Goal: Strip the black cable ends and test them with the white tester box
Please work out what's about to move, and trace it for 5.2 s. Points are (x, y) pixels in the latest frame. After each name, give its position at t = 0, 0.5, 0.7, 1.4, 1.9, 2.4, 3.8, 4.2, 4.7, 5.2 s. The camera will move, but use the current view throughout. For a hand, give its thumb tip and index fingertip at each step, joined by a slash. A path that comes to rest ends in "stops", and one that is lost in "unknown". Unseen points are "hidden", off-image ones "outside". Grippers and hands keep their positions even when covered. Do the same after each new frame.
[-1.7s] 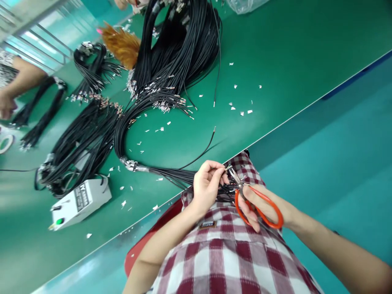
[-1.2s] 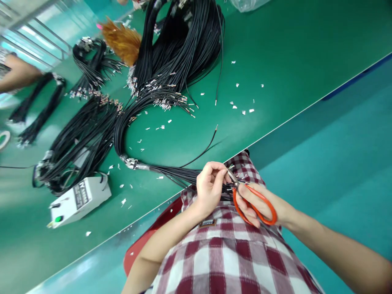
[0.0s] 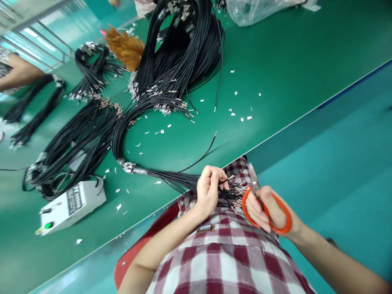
orange-handled scissors: (262, 203) (273, 161) (260, 159) (246, 170) (243, 172) (245, 169) (243, 170) (250, 194) (249, 189) (237, 183)
left hand: (220, 173)/(225, 180) (223, 148)/(227, 150) (229, 170)/(232, 170) (223, 172)/(223, 175) (220, 171)/(222, 180) (224, 174)/(224, 184) (219, 169)/(221, 180) (217, 168)/(219, 174) (209, 166)/(214, 175) (213, 167)/(217, 177)
right hand: (261, 187)/(257, 213) (251, 160)/(255, 163) (236, 159)/(243, 159) (226, 170)/(236, 169) (223, 174)/(232, 173) (226, 171)/(234, 170) (223, 168)/(233, 170) (231, 193)/(243, 196) (227, 191)/(243, 194) (219, 187)/(237, 190)

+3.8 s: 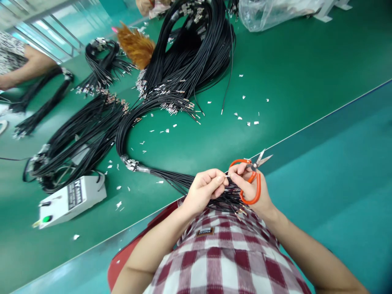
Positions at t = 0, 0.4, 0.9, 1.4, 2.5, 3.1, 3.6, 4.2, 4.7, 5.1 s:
orange-handled scissors: (251, 175) (255, 200) (254, 195) (243, 188) (247, 176) (229, 194) (236, 181) (243, 177) (236, 186) (252, 178)
left hand: (226, 173)/(227, 184) (224, 171)/(225, 177) (216, 168)/(219, 179) (221, 171)/(223, 181) (227, 177)/(224, 189) (229, 180)/(218, 188) (224, 184)/(229, 191) (228, 184)/(229, 193) (228, 187)/(232, 194) (220, 167)/(218, 174)
right hand: (230, 172)/(239, 175) (236, 198)/(247, 202) (233, 196)/(248, 200) (224, 191)/(243, 195) (231, 176)/(234, 174) (226, 183)/(232, 187) (238, 180)/(235, 181) (236, 182)/(238, 182) (238, 186)/(235, 188) (235, 180)/(242, 182)

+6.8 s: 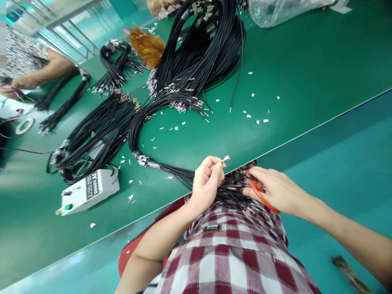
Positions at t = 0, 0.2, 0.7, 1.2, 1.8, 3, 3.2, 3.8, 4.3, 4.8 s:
orange-handled scissors: (258, 189) (274, 180) (263, 180) (246, 187) (259, 165) (271, 165) (272, 170) (271, 166) (275, 177) (264, 170)
left hand: (225, 161)/(224, 168) (234, 172)/(234, 179) (237, 178)/(238, 185) (241, 184)/(240, 189) (242, 182)/(241, 185) (237, 170)/(234, 179) (241, 170)/(238, 178) (249, 180)/(239, 183) (240, 176)/(243, 179) (249, 173)/(244, 173)
right hand: (242, 189)/(253, 187) (252, 179)/(259, 180) (258, 178)/(259, 181) (248, 181)/(247, 186) (247, 183)/(250, 172) (253, 170)/(261, 166) (249, 173)/(257, 171) (248, 169)/(257, 167) (251, 174)/(264, 176) (241, 174)/(252, 170)

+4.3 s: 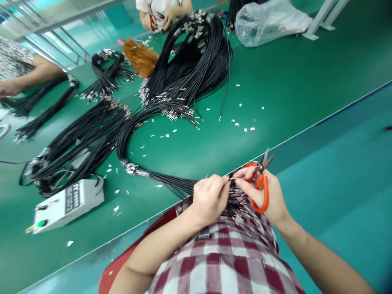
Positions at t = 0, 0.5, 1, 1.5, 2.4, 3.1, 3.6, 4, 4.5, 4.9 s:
orange-handled scissors: (259, 181) (250, 175) (243, 182) (223, 183) (217, 186) (252, 178) (247, 185) (239, 182) (240, 182) (243, 177)
taped bundle of black cables: (134, 169) (134, 169) (131, 170) (123, 171) (121, 172) (131, 172) (135, 172) (134, 172) (134, 172) (129, 173)
left hand: (228, 182)/(231, 184) (236, 179)/(232, 178) (215, 167)/(212, 173) (203, 170)/(204, 174) (199, 172)/(197, 176) (234, 188)/(230, 184) (227, 183)/(224, 186) (226, 182)/(221, 185) (222, 174)/(217, 178) (226, 176)/(219, 180)
right hand: (237, 179)/(249, 181) (228, 179)/(239, 176) (229, 183)/(239, 180) (215, 186)/(227, 180) (208, 191)/(226, 191) (229, 180)/(245, 180) (236, 183)/(246, 181) (235, 178)/(244, 179) (242, 174)/(246, 180) (241, 172)/(245, 172)

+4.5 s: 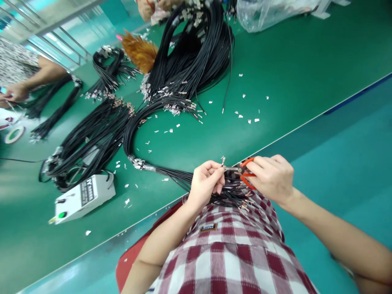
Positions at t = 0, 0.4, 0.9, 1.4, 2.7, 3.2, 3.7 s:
orange-handled scissors: (245, 172) (248, 167) (266, 156) (229, 145) hidden hidden hidden
taped bundle of black cables: (141, 164) (136, 165) (132, 170) (136, 165) hidden hidden hidden
left hand: (226, 165)/(222, 170) (230, 166)/(223, 172) (242, 176)/(238, 179) (148, 171)/(146, 168) unknown
right hand: (246, 165)/(251, 171) (245, 163)/(250, 164) (257, 155)/(265, 149) (217, 146)/(226, 144) unknown

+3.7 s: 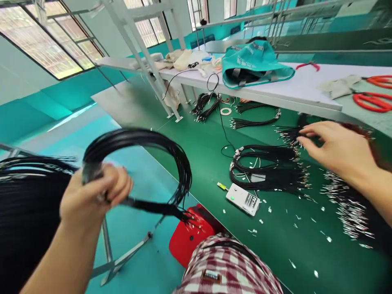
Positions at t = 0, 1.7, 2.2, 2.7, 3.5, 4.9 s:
taped bundle of black cables: (116, 155) (195, 169) (195, 174) (170, 165) (172, 165) (177, 169)
left hand: (114, 174)/(103, 194) (198, 183)/(200, 176) (207, 175)/(205, 174) (185, 161)/(182, 161) (195, 172)/(194, 166) (212, 194)/(211, 196)

